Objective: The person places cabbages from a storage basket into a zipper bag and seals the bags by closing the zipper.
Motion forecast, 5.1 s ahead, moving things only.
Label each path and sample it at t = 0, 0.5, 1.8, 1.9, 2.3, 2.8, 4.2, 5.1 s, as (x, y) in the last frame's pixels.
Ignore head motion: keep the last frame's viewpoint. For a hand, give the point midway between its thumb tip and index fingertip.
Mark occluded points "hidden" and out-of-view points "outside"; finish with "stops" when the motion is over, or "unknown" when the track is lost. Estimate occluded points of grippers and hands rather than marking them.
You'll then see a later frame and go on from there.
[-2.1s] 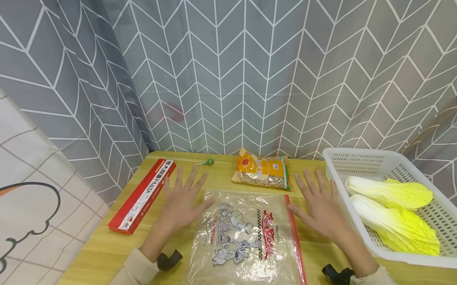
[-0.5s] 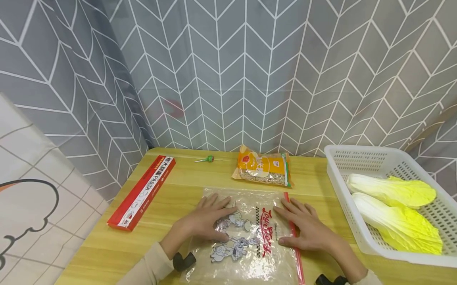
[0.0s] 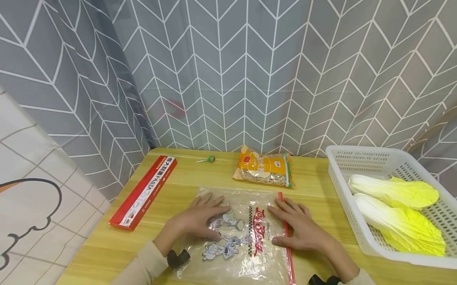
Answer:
clear printed zipper bag with red zip: (238, 234) (231, 232) (230, 231) (230, 232) (230, 231) (229, 230) (228, 225) (228, 224)
left hand: (224, 223) (216, 220) (252, 208) (252, 209) (251, 209) (250, 209) (249, 199) (248, 199)
right hand: (267, 224) (261, 220) (270, 205) (270, 205) (272, 206) (273, 209) stops

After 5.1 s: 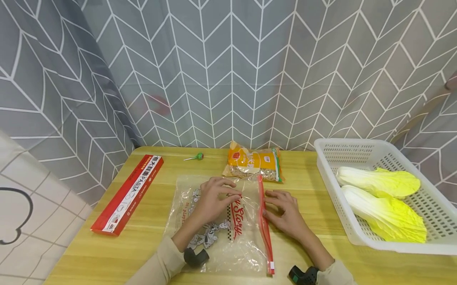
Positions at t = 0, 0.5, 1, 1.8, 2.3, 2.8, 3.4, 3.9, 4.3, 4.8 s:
right hand: (261, 207) (262, 203) (267, 197) (278, 184) (297, 168) (329, 157) (357, 158) (374, 168) (378, 172) (380, 174)

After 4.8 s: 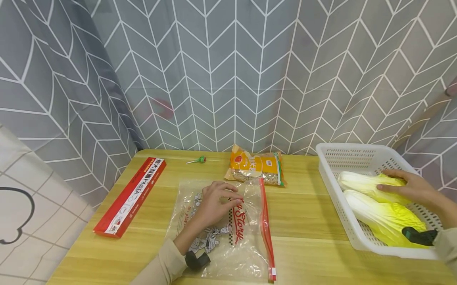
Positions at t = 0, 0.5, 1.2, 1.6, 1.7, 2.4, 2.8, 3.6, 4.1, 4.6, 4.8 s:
napa cabbage with a loose leaf: (378, 187) (380, 188) (379, 188) (378, 186) (378, 184) (383, 171) (382, 162) (343, 159) (321, 166) (302, 178) (295, 182)
left hand: (240, 201) (241, 202) (240, 201) (240, 201) (240, 200) (240, 200) (239, 199) (236, 196) (234, 194) (232, 192) (231, 191)
right hand: (382, 178) (388, 179) (391, 178) (388, 175) (390, 174) (400, 157) (400, 146) (362, 145) (337, 151) (313, 161) (306, 163)

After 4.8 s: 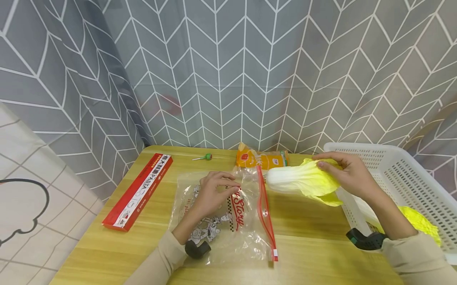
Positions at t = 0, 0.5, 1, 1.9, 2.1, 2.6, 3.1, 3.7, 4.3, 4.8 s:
clear printed zipper bag with red zip: (221, 216) (220, 215) (219, 213) (220, 213) (220, 213) (215, 208) (215, 208) (216, 206) (206, 206) (208, 205)
napa cabbage with a loose leaf: (304, 180) (296, 187) (291, 193) (259, 199) (254, 201) (245, 205) (245, 206) (242, 203) (225, 218) (223, 219)
left hand: (237, 188) (234, 185) (234, 183) (237, 185) (237, 185) (233, 182) (233, 182) (235, 182) (229, 175) (231, 174)
right hand: (314, 162) (304, 169) (298, 173) (270, 183) (265, 186) (256, 192) (259, 195) (258, 192) (242, 210) (241, 205)

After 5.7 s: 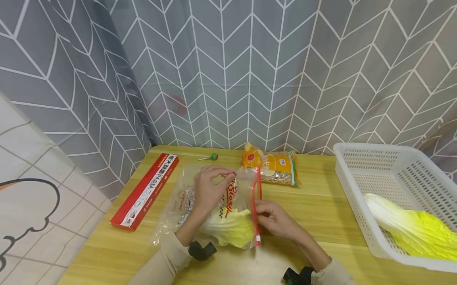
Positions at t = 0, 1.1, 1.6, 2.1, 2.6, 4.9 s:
right hand: (247, 222) (264, 197) (279, 192) (306, 188) (337, 175) unknown

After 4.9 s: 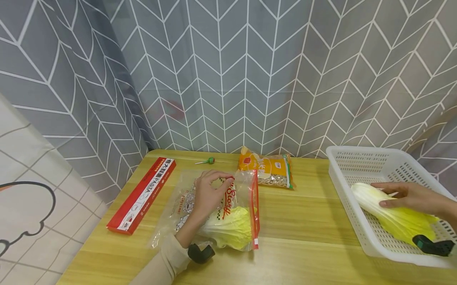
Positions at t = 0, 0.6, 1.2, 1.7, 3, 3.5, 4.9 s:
yellow and white napa cabbage: hidden (395, 211) (392, 201) (396, 190) (326, 185) (308, 190) (261, 195)

